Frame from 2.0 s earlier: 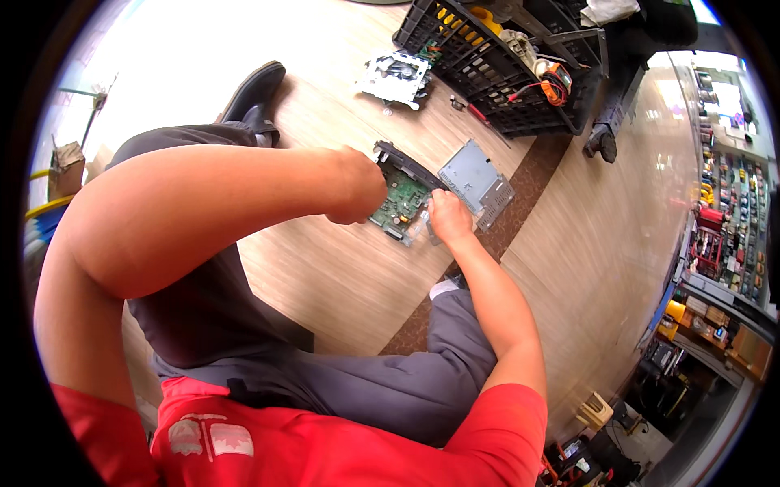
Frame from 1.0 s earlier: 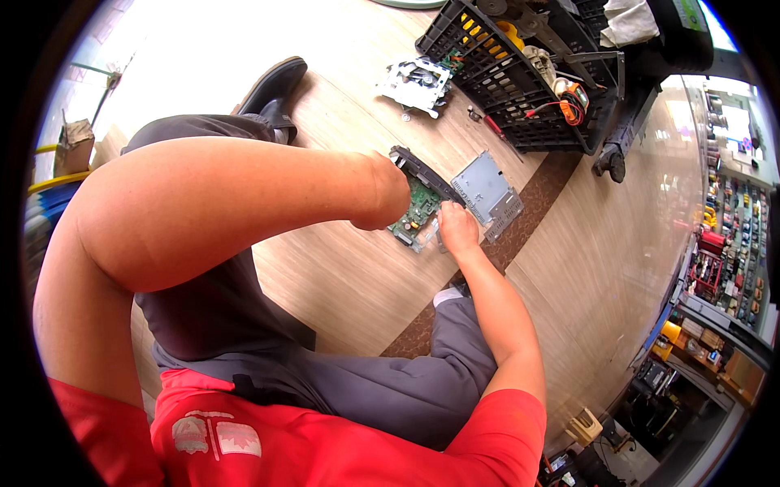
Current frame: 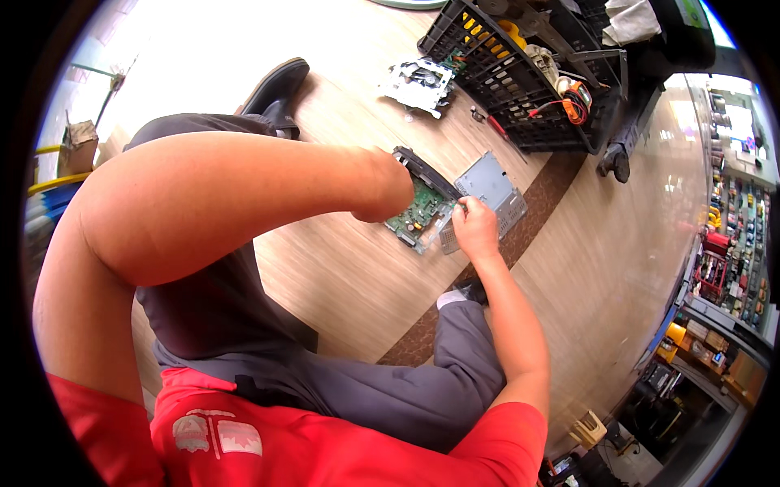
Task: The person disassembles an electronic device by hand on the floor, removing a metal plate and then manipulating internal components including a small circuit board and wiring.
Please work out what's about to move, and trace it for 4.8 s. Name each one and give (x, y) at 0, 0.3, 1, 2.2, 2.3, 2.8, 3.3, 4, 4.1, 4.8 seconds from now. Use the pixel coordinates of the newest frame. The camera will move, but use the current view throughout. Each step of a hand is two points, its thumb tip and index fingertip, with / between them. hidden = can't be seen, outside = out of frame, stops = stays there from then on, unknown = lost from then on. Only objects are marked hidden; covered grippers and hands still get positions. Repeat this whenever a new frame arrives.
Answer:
green-handled screwdriver: hidden (454, 204) (513, 187) hidden hidden hidden hidden hidden hidden hidden
small black and silver optical pickup module: (478, 116) (478, 116) (478, 116) (478, 116) (478, 116) (478, 116) (478, 116) (478, 116) (473, 111) (495, 176)
left hand: (373, 219)/(372, 201) (391, 204)/(414, 185) (427, 190)/(420, 191) (424, 181)/(434, 166) (426, 188)/(432, 165) (373, 286)/(394, 265) (381, 318)/(404, 298) (324, 282)/(358, 259) (318, 290)/(353, 255) (387, 294)/(404, 274)
right hand: (459, 206)/(462, 203) (474, 202)/(472, 200) (546, 172)/(529, 175) (423, 184)/(428, 179) (421, 184)/(426, 179) (499, 221)/(502, 222) (484, 220)/(488, 221) (480, 125)/(483, 124) (482, 120)/(482, 122) (485, 202)/(473, 190)

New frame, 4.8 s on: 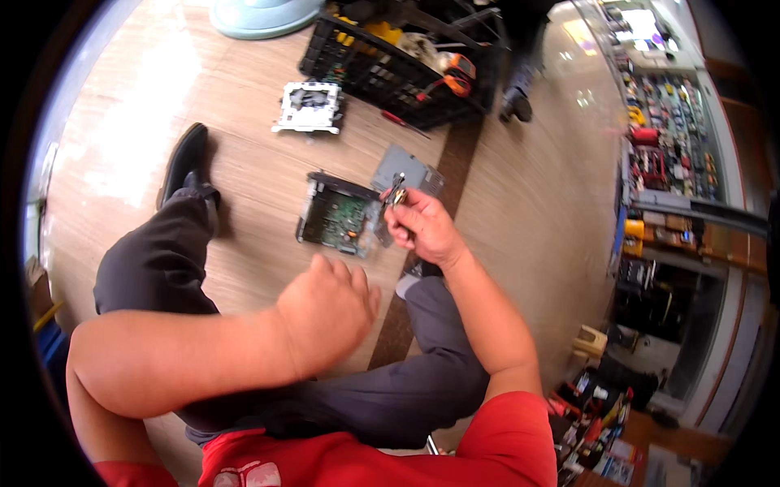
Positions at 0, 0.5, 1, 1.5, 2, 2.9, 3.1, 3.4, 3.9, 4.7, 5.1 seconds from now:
green-handled screwdriver: hidden (407, 323) (404, 281) (397, 279) (396, 279) (398, 278) (399, 279) (399, 280) hidden hidden (400, 278)
small black and silver optical pickup module: (396, 194) (401, 315) (381, 279) (372, 280) (368, 282) (373, 282) (371, 282) (371, 283) (369, 281) (371, 283) (366, 278)
left hand: (349, 313)/(355, 291) (385, 266)/(396, 264) (364, 274)/(367, 272) (361, 280)/(369, 283) (364, 293)/(369, 287) (365, 293)/(366, 284) (363, 291)/(365, 284) (362, 291)/(364, 284) (365, 283)/(368, 273) (360, 268)/(368, 279) (356, 262)/(363, 277)
right hand: (399, 205)/(386, 198) (400, 303)/(385, 303) (384, 283)/(377, 273) (379, 285)/(377, 265) (379, 284)/(377, 260) (383, 284)/(380, 265) (382, 285)/(382, 264) (381, 286)/(382, 264) (384, 281)/(382, 268) (385, 275)/(384, 287) (380, 280)/(378, 264)

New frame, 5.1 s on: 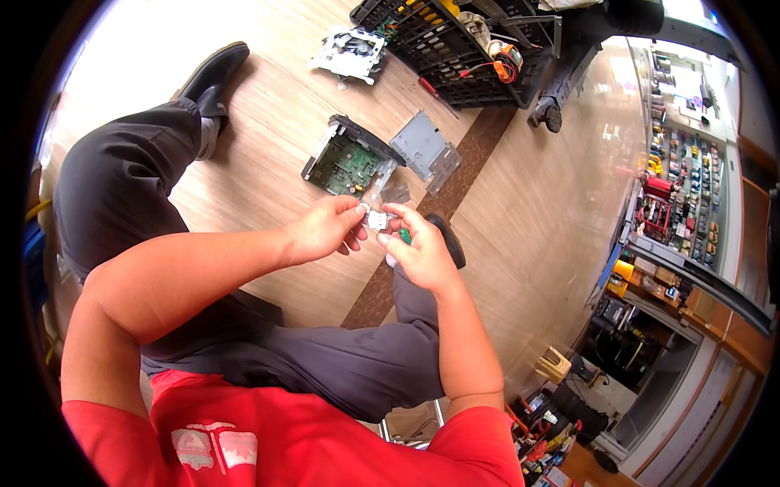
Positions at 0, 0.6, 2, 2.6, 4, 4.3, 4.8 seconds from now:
right hand: (383, 232)/(384, 216) (385, 231)/(383, 223) (380, 236)/(378, 220) (399, 219)/(384, 219) (397, 228)/(389, 212) (392, 232)/(388, 213) (400, 225)/(394, 216)

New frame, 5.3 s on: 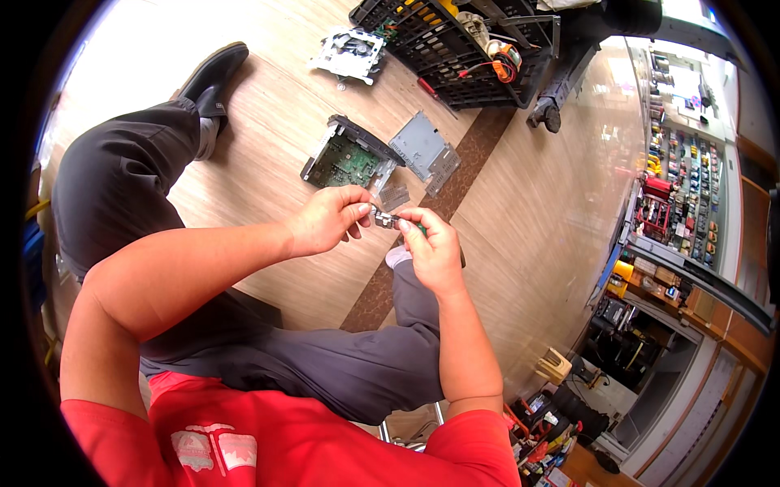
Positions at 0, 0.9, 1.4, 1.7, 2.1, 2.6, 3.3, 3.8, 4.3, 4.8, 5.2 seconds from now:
left hand: (365, 208)/(372, 214) (369, 220)/(376, 211) (367, 231)/(376, 217) (366, 234)/(380, 202) (363, 239)/(379, 210) (370, 235)/(375, 223) (378, 223)/(377, 218) (373, 235)/(376, 216) (368, 232)/(374, 205) stops
right hand: (402, 223)/(400, 219) (395, 225)/(396, 219) (393, 226)/(397, 219) (393, 228)/(400, 222) (391, 229)/(397, 218) (391, 228)/(398, 215) (395, 230)/(398, 223) (395, 234)/(398, 221) (387, 239)/(391, 218) (386, 236)/(392, 216) (395, 229)/(397, 214)

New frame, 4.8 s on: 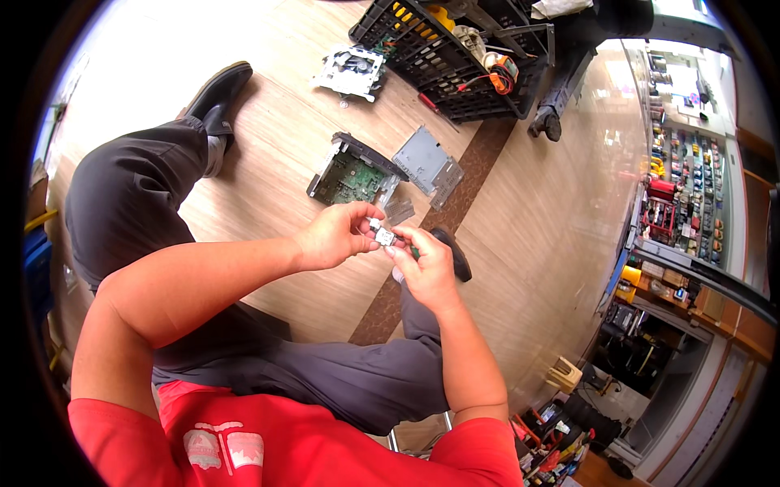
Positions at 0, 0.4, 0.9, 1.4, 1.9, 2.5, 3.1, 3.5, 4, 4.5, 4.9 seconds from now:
green-handled screwdriver: (414, 252) (419, 250) (420, 250) (420, 250) (420, 250) (424, 248) (424, 249) (427, 248) (415, 265) (409, 270) hidden
small black and silver optical pickup module: (384, 235) (388, 232) (387, 234) (389, 234) (388, 232) (395, 229) (395, 232) (399, 230) (394, 236) (387, 241) (383, 237)
left hand: (372, 247)/(380, 223) (374, 242)/(381, 227) (377, 241)/(380, 237) (376, 246)/(383, 235) (377, 242)/(380, 235) (375, 239)/(381, 229) (370, 238)/(381, 229) (370, 240)/(383, 227) (376, 241)/(387, 228) (380, 241)/(375, 246) (379, 240)/(372, 247)
right hand: (391, 250)/(396, 230) (399, 243)/(401, 228) (405, 236)/(402, 236) (407, 231)/(399, 245) (400, 245)/(406, 224) (403, 243)/(407, 233) (405, 243)/(412, 229) (408, 241)/(413, 226) (408, 237)/(397, 246) (401, 237)/(390, 256) (393, 242)/(386, 251)

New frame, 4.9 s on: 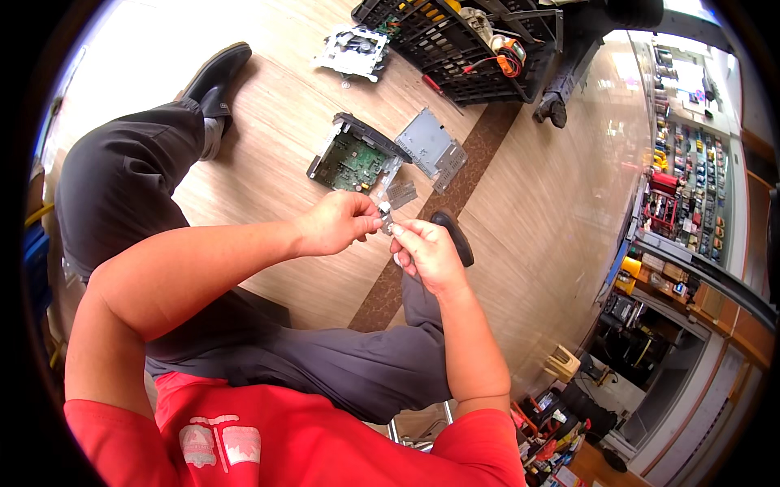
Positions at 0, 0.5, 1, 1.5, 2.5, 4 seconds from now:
left hand: (382, 223)/(374, 230) (382, 227)/(375, 233) (379, 222)/(373, 231) (380, 225)/(373, 232) (378, 221)/(372, 229) (378, 210)/(381, 214)
right hand: (397, 225)/(389, 234) (391, 228)/(387, 236) (394, 230)/(388, 237) (391, 231)/(389, 238) (400, 230)/(388, 230) (404, 230)/(402, 224)

